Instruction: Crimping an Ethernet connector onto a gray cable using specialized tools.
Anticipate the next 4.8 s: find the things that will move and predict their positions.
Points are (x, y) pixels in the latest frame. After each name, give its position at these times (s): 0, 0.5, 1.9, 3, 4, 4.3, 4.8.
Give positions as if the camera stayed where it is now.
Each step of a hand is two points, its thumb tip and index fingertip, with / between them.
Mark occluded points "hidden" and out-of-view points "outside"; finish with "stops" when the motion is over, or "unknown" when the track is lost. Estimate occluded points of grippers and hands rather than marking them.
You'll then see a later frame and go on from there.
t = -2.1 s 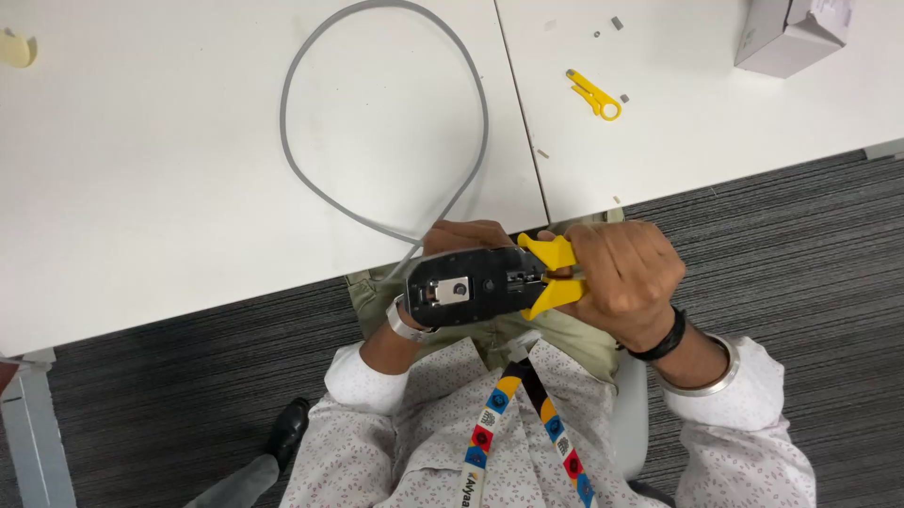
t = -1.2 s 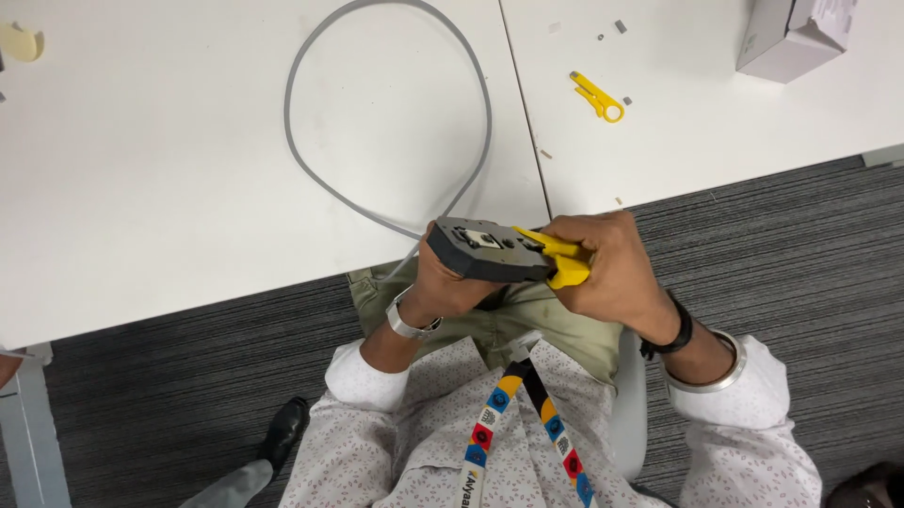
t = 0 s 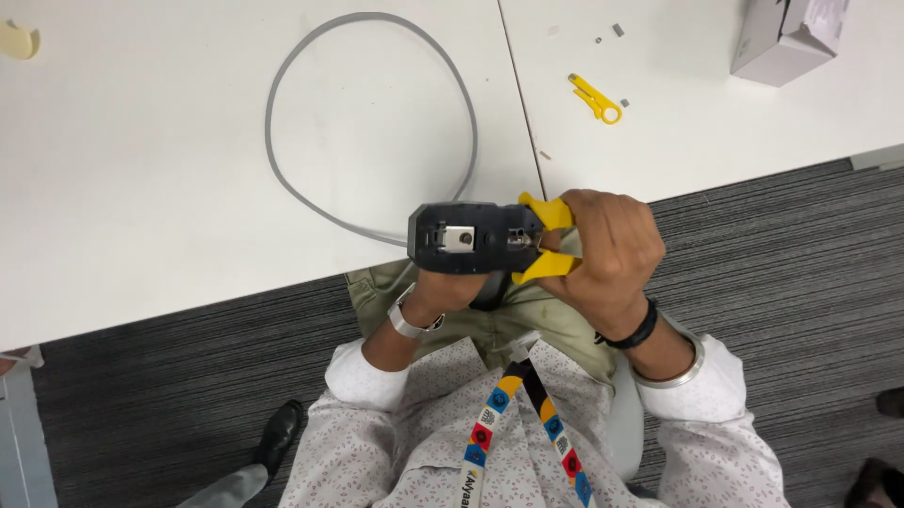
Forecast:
black and yellow crimping tool: (523, 238) (529, 272) (523, 291) (524, 285) (526, 286) (523, 278) (539, 253)
gray Ethernet cable: (370, 16) (382, 15) (385, 26) (386, 16) (391, 11) (390, 10) (388, 22)
left hand: (498, 263)/(494, 231) (506, 286)/(496, 269) (496, 286)/(523, 271) (503, 280)/(512, 281) (492, 280)/(520, 269) (497, 293)/(513, 265) (515, 263)/(526, 249)
right hand: (528, 228)/(569, 200) (510, 276)/(579, 228) (526, 258)/(566, 224) (529, 256)/(574, 227) (531, 244)/(567, 231) (520, 278)/(537, 248) (544, 221)/(595, 216)

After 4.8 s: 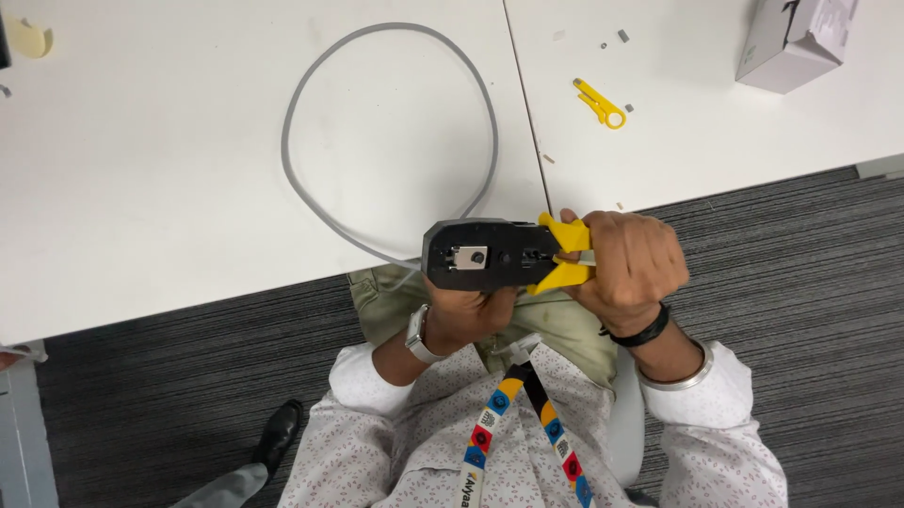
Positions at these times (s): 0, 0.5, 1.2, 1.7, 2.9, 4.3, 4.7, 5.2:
black and yellow crimping tool: (540, 255) (537, 220) (532, 251) (538, 263) (611, 214) (675, 42) stops
gray Ethernet cable: (391, 25) (385, 23) outside outside outside outside outside outside
left hand: (516, 265)/(526, 250) (521, 240)/(518, 240) (496, 254)/(499, 235) (513, 268)/(516, 248) (503, 238)/(503, 235) (507, 156)/(509, 123) (492, 156)/(496, 127) (513, 176)/(513, 156)
right hand: (544, 223)/(595, 219) (525, 267)/(520, 262) (521, 240)/(576, 216) (523, 244)/(581, 211) (556, 234)/(560, 204) (518, 177)/(515, 144) (563, 113)/(555, 108) (529, 166)/(523, 164)

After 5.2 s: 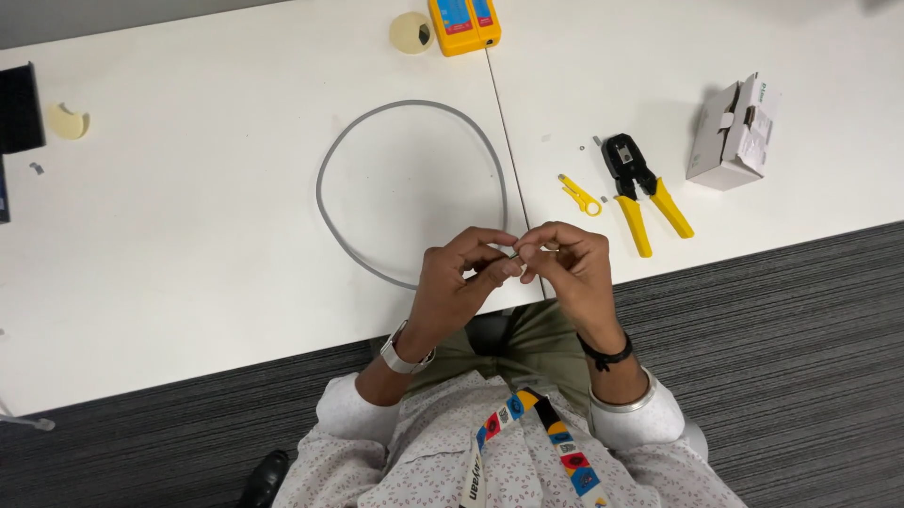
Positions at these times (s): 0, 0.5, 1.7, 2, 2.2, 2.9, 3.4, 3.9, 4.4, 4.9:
left hand: (513, 262)/(513, 243) (508, 261)/(509, 259) (501, 264)/(509, 261) (500, 274)/(506, 260) (502, 276)/(507, 262) (503, 275)/(510, 262) (503, 275)/(509, 263) (511, 280)/(518, 271) (513, 277)/(517, 272) (507, 272)/(517, 270)
right hand: (524, 249)/(519, 247) (533, 246)/(528, 241) (516, 268)/(523, 256) (530, 260)/(525, 252) (527, 267)/(525, 256) (535, 269)/(534, 248) (545, 270)/(546, 251) (534, 280)/(524, 248) (530, 271)/(539, 253) (544, 271)/(551, 256)

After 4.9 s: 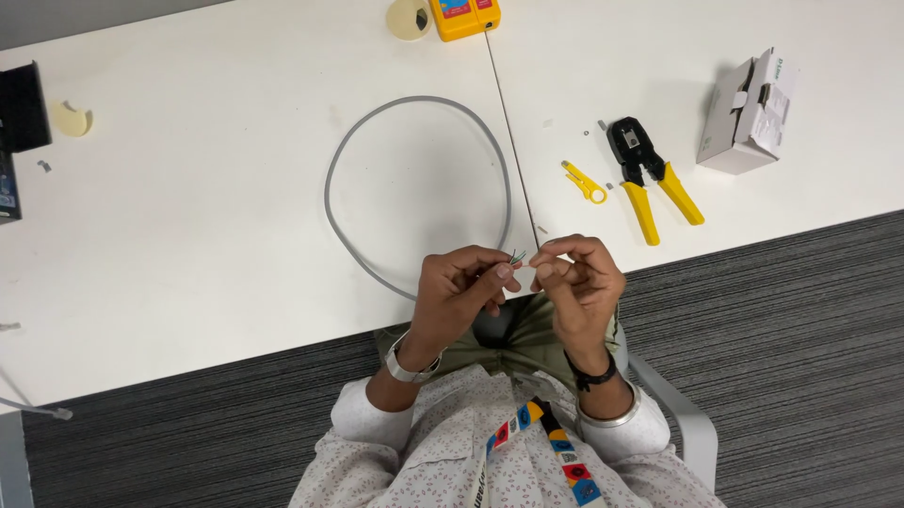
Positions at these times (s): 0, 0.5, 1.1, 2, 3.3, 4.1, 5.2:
gray Ethernet cable: (410, 97) (411, 99) (411, 100) (379, 112) (230, 266) (241, 352) (238, 354)
right hand: (543, 264)/(550, 249) (537, 256)/(547, 233) (542, 256)/(561, 264) (517, 261)/(534, 228) (516, 239)/(518, 212) (526, 238)/(526, 223) (535, 254)/(529, 237)

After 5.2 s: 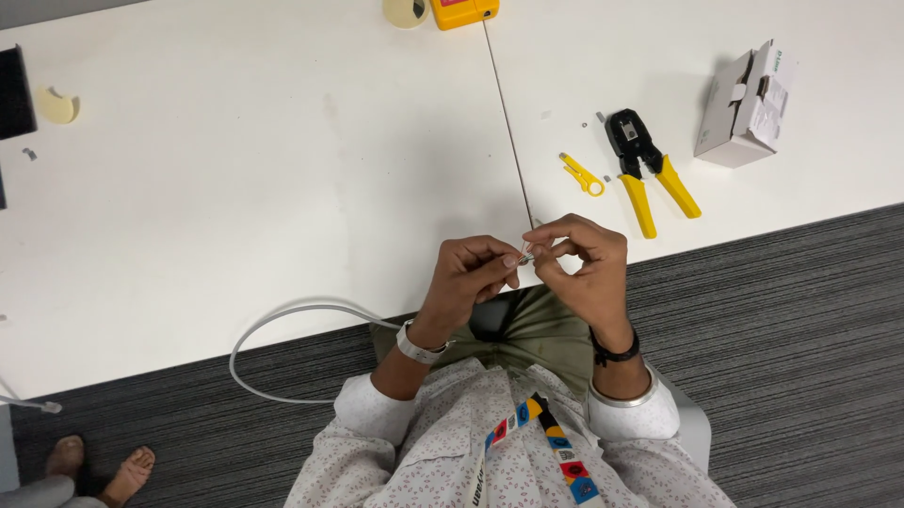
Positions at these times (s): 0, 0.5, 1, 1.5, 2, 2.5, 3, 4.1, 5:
gray Ethernet cable: (236, 349) (233, 353) (232, 355) (225, 358) (228, 356) (219, 361) (227, 358) stops
left hand: (510, 256)/(518, 257) (515, 259)/(523, 259) (522, 269)/(527, 266) (513, 262)/(516, 258) (520, 261)/(523, 255) (532, 278)/(532, 277) (509, 252)/(509, 247) (520, 261)/(520, 258) (515, 256)/(515, 251)

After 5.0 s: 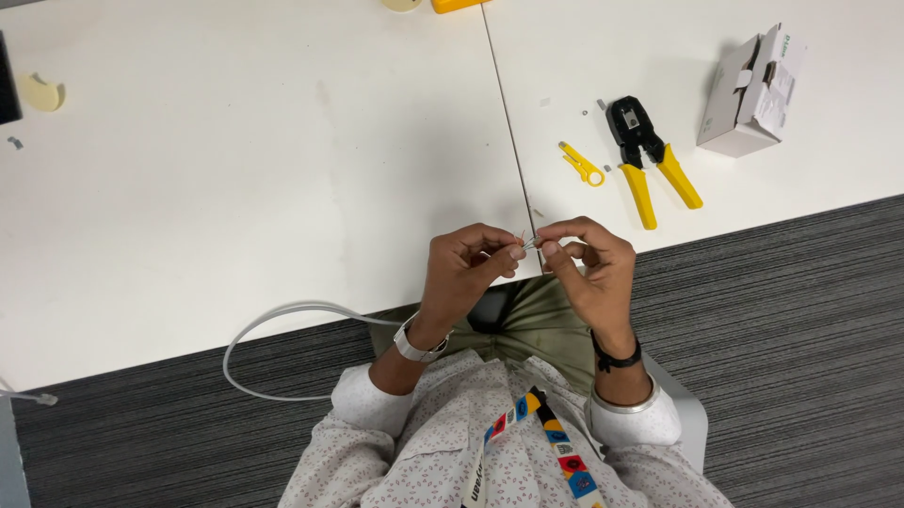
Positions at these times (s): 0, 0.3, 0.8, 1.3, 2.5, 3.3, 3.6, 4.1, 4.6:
right hand: (547, 242)/(542, 232) (545, 248)/(546, 235) (533, 255)/(542, 253) (543, 250)/(548, 240) (534, 246)/(539, 222) (534, 246)/(534, 225) (531, 243)/(538, 219) stops

